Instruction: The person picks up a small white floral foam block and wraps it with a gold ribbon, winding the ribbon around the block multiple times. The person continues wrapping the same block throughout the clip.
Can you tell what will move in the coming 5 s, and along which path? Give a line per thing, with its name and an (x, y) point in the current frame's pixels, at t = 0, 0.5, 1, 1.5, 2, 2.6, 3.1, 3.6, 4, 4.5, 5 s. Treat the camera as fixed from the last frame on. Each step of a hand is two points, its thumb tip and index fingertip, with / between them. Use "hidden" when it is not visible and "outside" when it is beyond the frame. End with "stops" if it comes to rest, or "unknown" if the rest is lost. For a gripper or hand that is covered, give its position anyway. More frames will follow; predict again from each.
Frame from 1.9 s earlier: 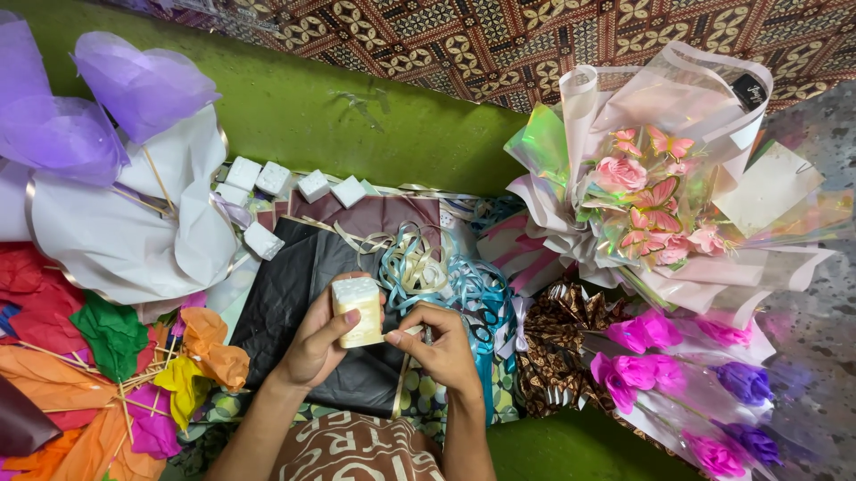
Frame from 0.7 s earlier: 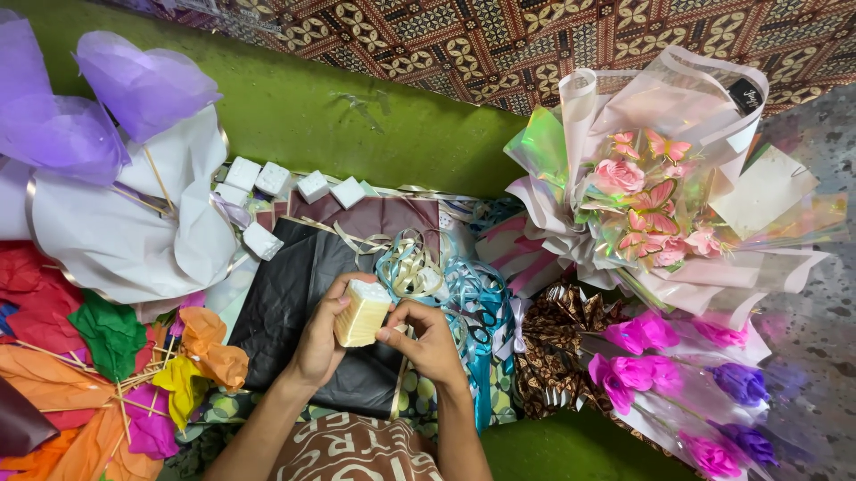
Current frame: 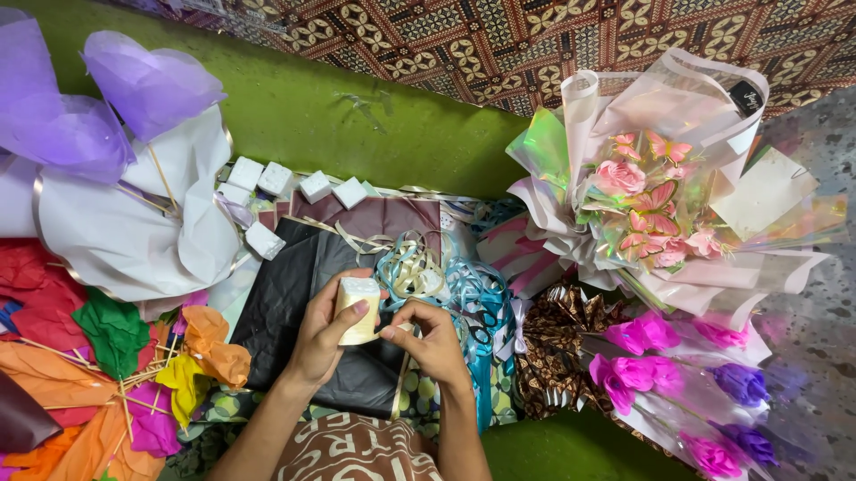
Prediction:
white floral foam block: (357, 309) (364, 312) (362, 303) (356, 301) (361, 307) (363, 309) (374, 310) (358, 303) (350, 295) (348, 289) (352, 303)
left hand: (368, 301)/(368, 270) (368, 307)/(374, 266) (380, 301)/(374, 271) (377, 299)/(363, 277) (377, 298)/(371, 274) (358, 291)/(371, 274) (355, 286)/(379, 268) (376, 297)/(368, 270) (370, 292)/(353, 266) (371, 288)/(347, 263) (361, 297)/(358, 271)
right hand: (378, 331)/(389, 331) (386, 332)/(397, 332) (375, 327)/(386, 329) (380, 327)/(391, 330) (379, 325)/(391, 326) (388, 322)/(404, 323) (375, 334)/(411, 334) (402, 312)/(436, 335) (406, 317)/(442, 342) (403, 317)/(438, 342) (395, 308)/(427, 325)

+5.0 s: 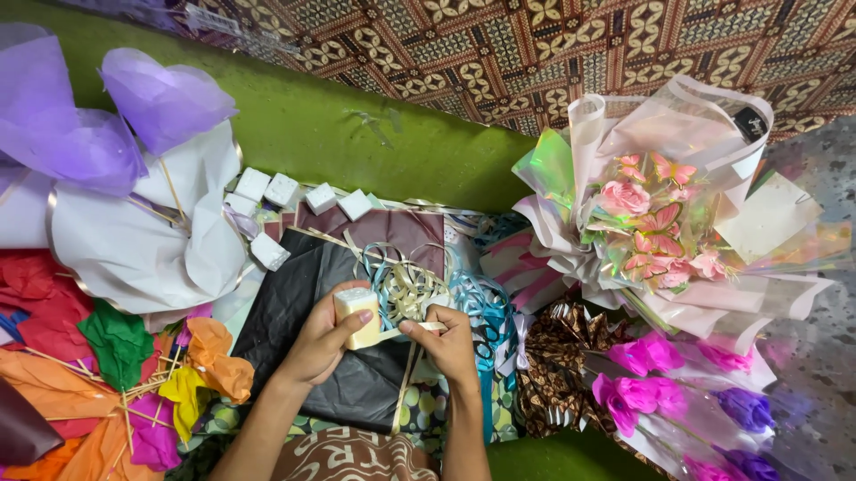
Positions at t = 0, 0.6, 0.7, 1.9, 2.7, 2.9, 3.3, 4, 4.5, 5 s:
white floral foam block: (357, 317) (360, 319) (366, 326) (366, 312) (372, 325) (378, 324) (369, 323) (373, 337) (371, 324) (373, 324)
left hand: (366, 312)/(363, 285) (376, 330)/(367, 290) (380, 334)/(374, 295) (375, 313)/(376, 274) (368, 320)/(388, 300) (367, 314)/(382, 283) (390, 321)/(378, 295) (369, 332)/(384, 303) (384, 325)/(377, 292) (361, 316)/(389, 302)
right hand: (400, 323)/(432, 341) (400, 325)/(436, 338) (400, 326)/(434, 339) (408, 329)/(434, 345) (406, 336)/(428, 348) (402, 334)/(426, 347) (391, 337)/(418, 348) (397, 342)/(414, 346) (390, 337)/(406, 344) (392, 337)/(406, 340)

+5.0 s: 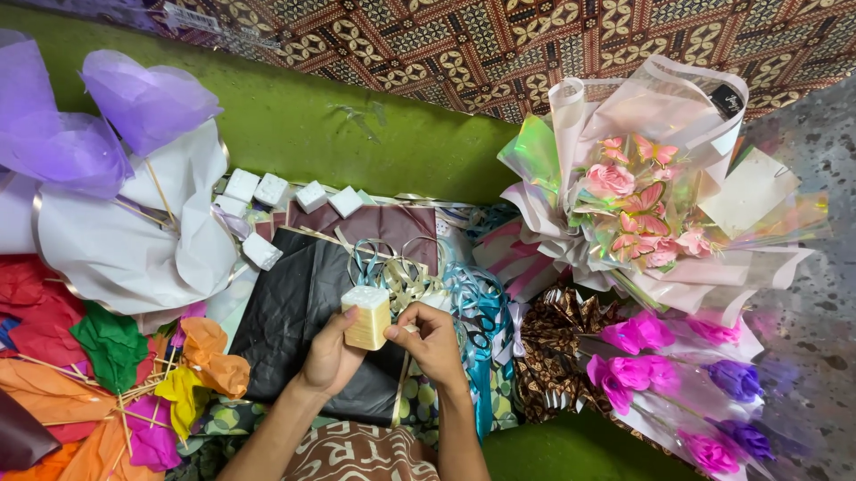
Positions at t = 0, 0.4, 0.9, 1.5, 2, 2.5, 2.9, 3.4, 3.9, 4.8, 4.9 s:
left hand: (353, 309)/(381, 294) (358, 301)/(377, 276) (354, 302)/(372, 285) (354, 302)/(377, 278) (370, 315)/(363, 278) (355, 315)/(370, 291) (346, 300)/(380, 287) (361, 324)/(381, 286) (346, 321)/(378, 303) (360, 313)/(376, 288) (360, 315)/(375, 289)

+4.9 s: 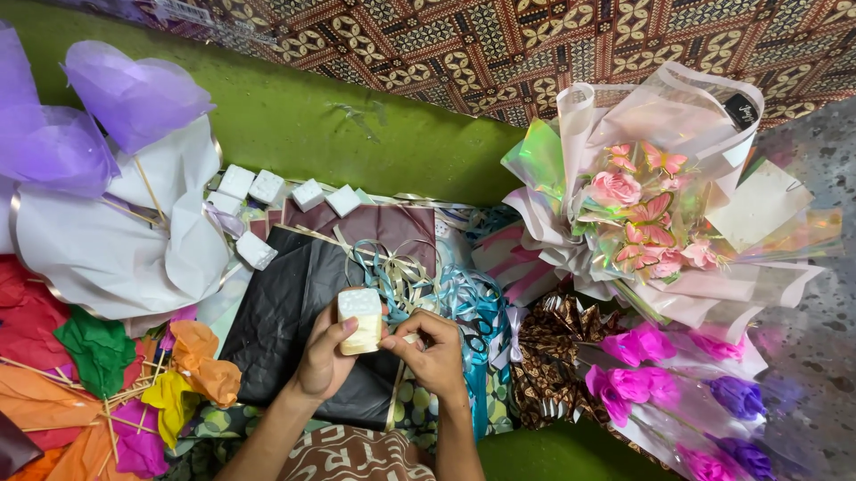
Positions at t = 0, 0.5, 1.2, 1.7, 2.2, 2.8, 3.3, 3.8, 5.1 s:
left hand: (356, 321)/(372, 293) (349, 308)/(379, 291) (361, 335)/(364, 303) (356, 312)/(384, 289) (365, 315)/(381, 292) (361, 315)/(366, 293) (341, 311)/(376, 289) (354, 327)/(378, 294) (359, 342)/(370, 302)
right hand: (382, 338)/(397, 341) (382, 335)/(394, 339) (382, 336)/(401, 342) (379, 325)/(393, 336) (389, 322)/(404, 336) (391, 319)/(406, 331) (388, 319)/(408, 331) (383, 325)/(405, 334) (379, 343)/(393, 342)

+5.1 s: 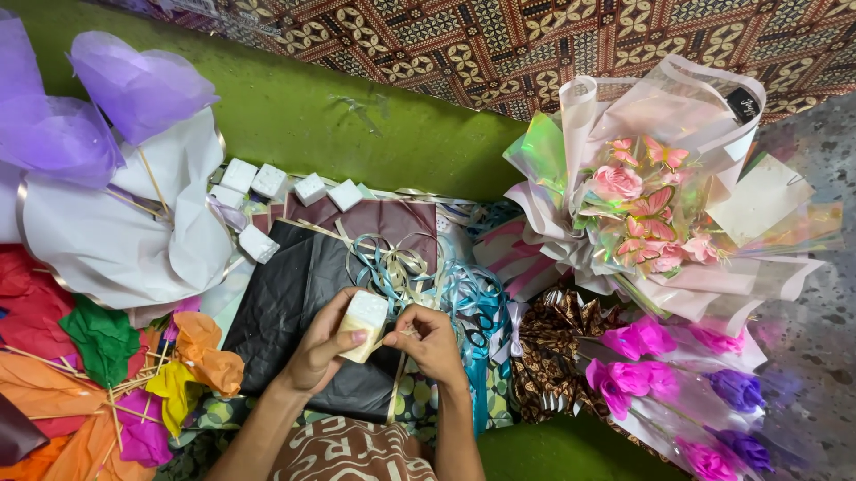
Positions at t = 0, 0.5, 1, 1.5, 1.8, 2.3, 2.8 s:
white floral foam block: (361, 326) (355, 320) (349, 321) (342, 322) (346, 322) stops
left hand: (361, 335)/(373, 296) (373, 335)/(369, 292) (355, 327)/(357, 293) (349, 329)/(359, 295) (348, 324)/(363, 297) (341, 312)/(363, 280) (358, 320)/(360, 284)
right hand: (381, 336)/(395, 335) (373, 335)/(391, 331) (388, 336)/(412, 339) (384, 337)/(382, 338) (386, 333)/(390, 331) (375, 334)/(389, 335) (368, 332)/(380, 330)

